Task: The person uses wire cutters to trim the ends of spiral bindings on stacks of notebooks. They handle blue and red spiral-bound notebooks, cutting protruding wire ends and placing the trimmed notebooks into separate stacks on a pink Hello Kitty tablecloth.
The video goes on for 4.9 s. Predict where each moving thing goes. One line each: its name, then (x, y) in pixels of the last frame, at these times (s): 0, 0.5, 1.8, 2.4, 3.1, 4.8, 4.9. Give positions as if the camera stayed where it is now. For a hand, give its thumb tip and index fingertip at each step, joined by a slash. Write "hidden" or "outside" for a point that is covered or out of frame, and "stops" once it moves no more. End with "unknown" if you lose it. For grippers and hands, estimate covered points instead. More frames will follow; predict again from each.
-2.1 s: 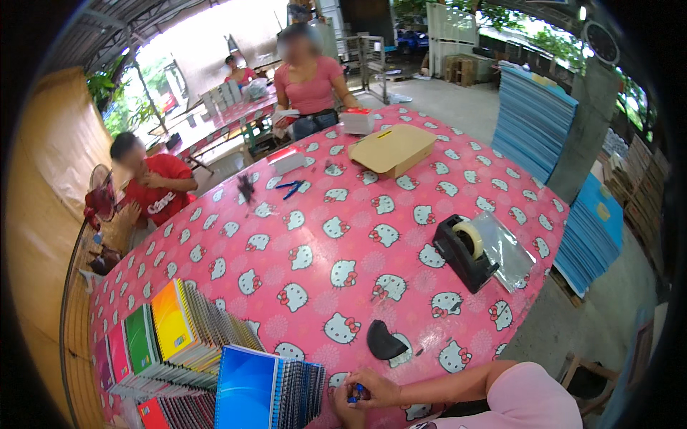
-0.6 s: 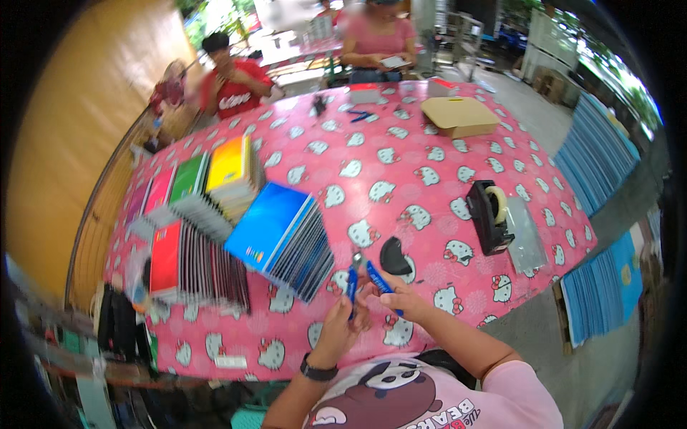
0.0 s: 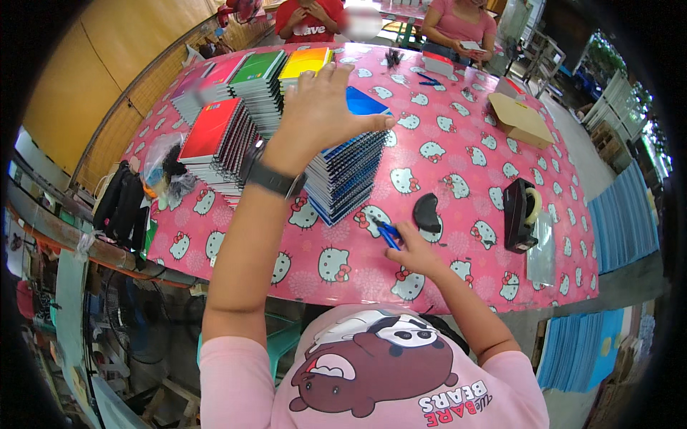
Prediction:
blue-handled wire cutters: (388, 233) (355, 239) (354, 239) (353, 233) (354, 233) (350, 251) (349, 250)
left hand: (383, 126)/(350, 70) (369, 141)/(360, 82) unknown
right hand: (383, 253)/(388, 233) (358, 251)/(358, 228) (352, 239)/(347, 236) (356, 245)/(357, 221) (351, 245)/(352, 226) (352, 266)/(348, 244) (352, 265)/(348, 242)

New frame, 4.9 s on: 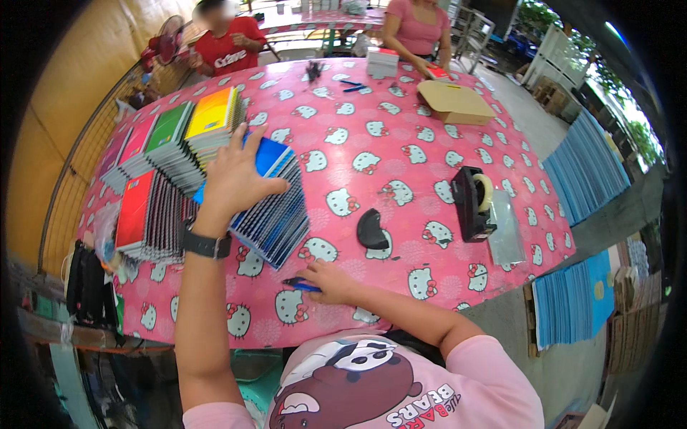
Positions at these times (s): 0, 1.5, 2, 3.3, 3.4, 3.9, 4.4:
blue-handled wire cutters: (303, 284) (296, 271) (304, 272) (295, 271) (297, 271) (307, 273) (291, 274)
right hand: (309, 298)/(299, 277) (305, 279)/(301, 257) (305, 273)/(304, 269) (308, 279)/(303, 257) (310, 279)/(304, 257) (304, 268)/(309, 270) (302, 284)/(303, 263)

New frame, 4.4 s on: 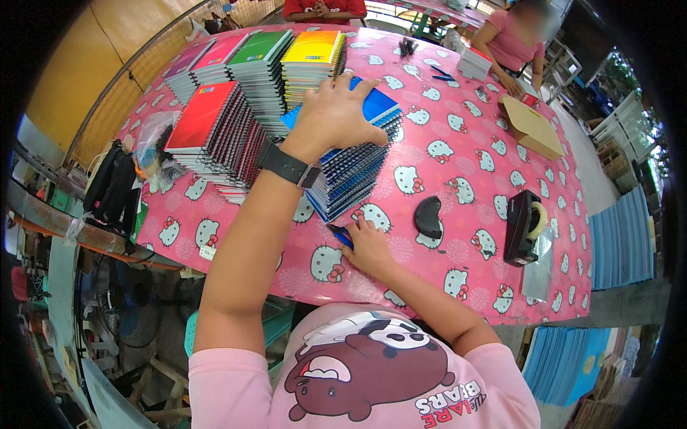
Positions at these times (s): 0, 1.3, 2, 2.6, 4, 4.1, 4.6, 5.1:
blue-handled wire cutters: (341, 235) (376, 240) (380, 245) stops
stack of blue spiral notebooks: (346, 153) (329, 149) (345, 161) (420, 153) (432, 117) (432, 117) (428, 116) (428, 109)
left hand: (377, 140)/(371, 78) (262, 168)/(265, 145) (316, 212)/(317, 195) (377, 209)/(368, 172) (356, 207)/(352, 183) (367, 195)/(361, 166) (396, 177)/(389, 149) (391, 175)/(388, 149)
right hand: (343, 248)/(351, 229) (360, 236)/(368, 215) (369, 203)/(361, 201) (418, 185)/(409, 182) (408, 189)/(419, 176) (405, 188)/(419, 168) (404, 183)/(414, 163) (403, 180)/(422, 156)

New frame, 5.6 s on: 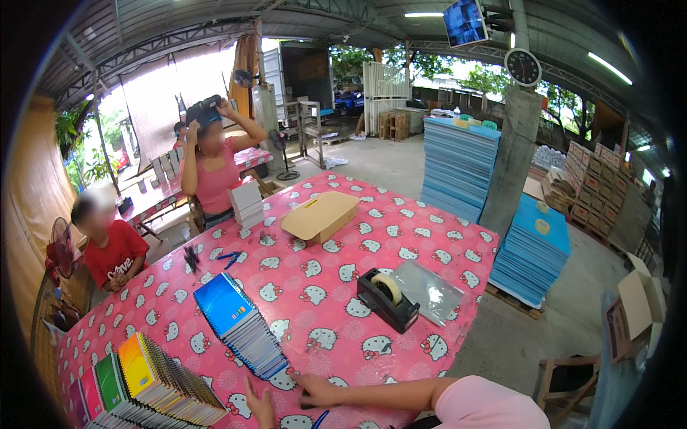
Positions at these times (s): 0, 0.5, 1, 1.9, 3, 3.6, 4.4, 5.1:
blue-handled wire cutters: (320, 420) (320, 420) (331, 401) (325, 397) stops
left hand: (269, 392)/(244, 375) (286, 408)/(276, 400) (346, 416)/(328, 398) (323, 403)/(317, 395) (326, 400)/(318, 392) (327, 400)/(316, 391) (327, 398)/(317, 390) (322, 395)/(317, 390)
right hand: (299, 402)/(292, 376) (338, 417)/(322, 401) (347, 394)/(345, 383) (327, 397)/(330, 388) stops

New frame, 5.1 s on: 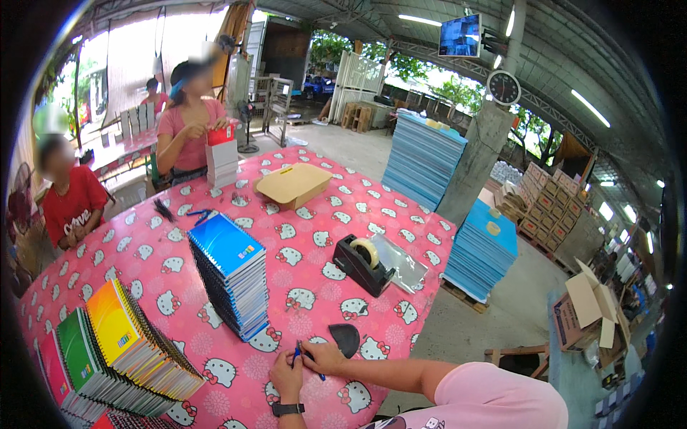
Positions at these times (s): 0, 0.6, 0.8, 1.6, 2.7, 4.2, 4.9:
blue-handled wire cutters: (302, 357) (285, 365) (286, 396) (254, 398) (261, 392) stops
stack of red spiral notebooks: (123, 423) (123, 423) (123, 423) (142, 425) outside outside outside
left hand: (298, 358)/(292, 354) (271, 375)/(268, 368) (263, 404)/(260, 387) outside outside outside (205, 425)/(188, 412)
right hand: (303, 357)/(305, 349) (282, 374)/(288, 364) (275, 402)/(274, 397) (264, 398)/(246, 377) outside/(197, 424) (389, 377)/(379, 368) (377, 380)/(367, 369)

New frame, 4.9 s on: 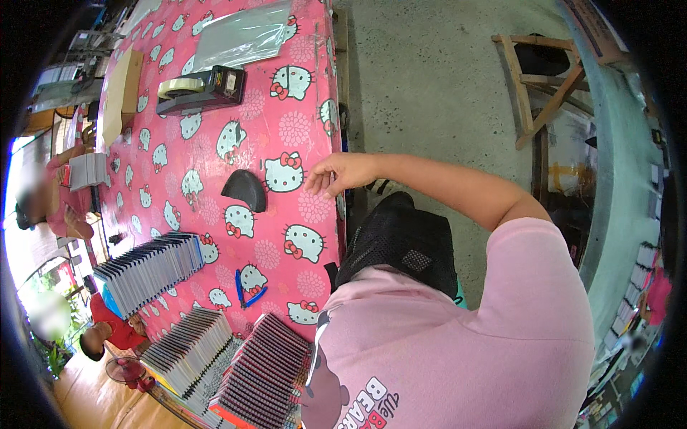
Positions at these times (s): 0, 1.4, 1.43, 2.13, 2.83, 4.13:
blue-handled wire cutters: (247, 293) (247, 293) (247, 293) (247, 293) (247, 293) (237, 260)
stack of red spiral notebooks: (261, 373) (270, 383) (270, 383) (290, 366) (280, 331) (232, 296)
left hand: (260, 331)/(248, 331) (209, 282)/(195, 283) (210, 284)/(196, 285) (298, 359)/(287, 366) (296, 343)/(283, 348) (274, 315)/(256, 315)
right hand: (326, 198)/(307, 190) (337, 198)/(317, 196) (336, 198)/(317, 196) (296, 240)/(281, 238) (277, 296)/(270, 302) (251, 256)/(221, 251)

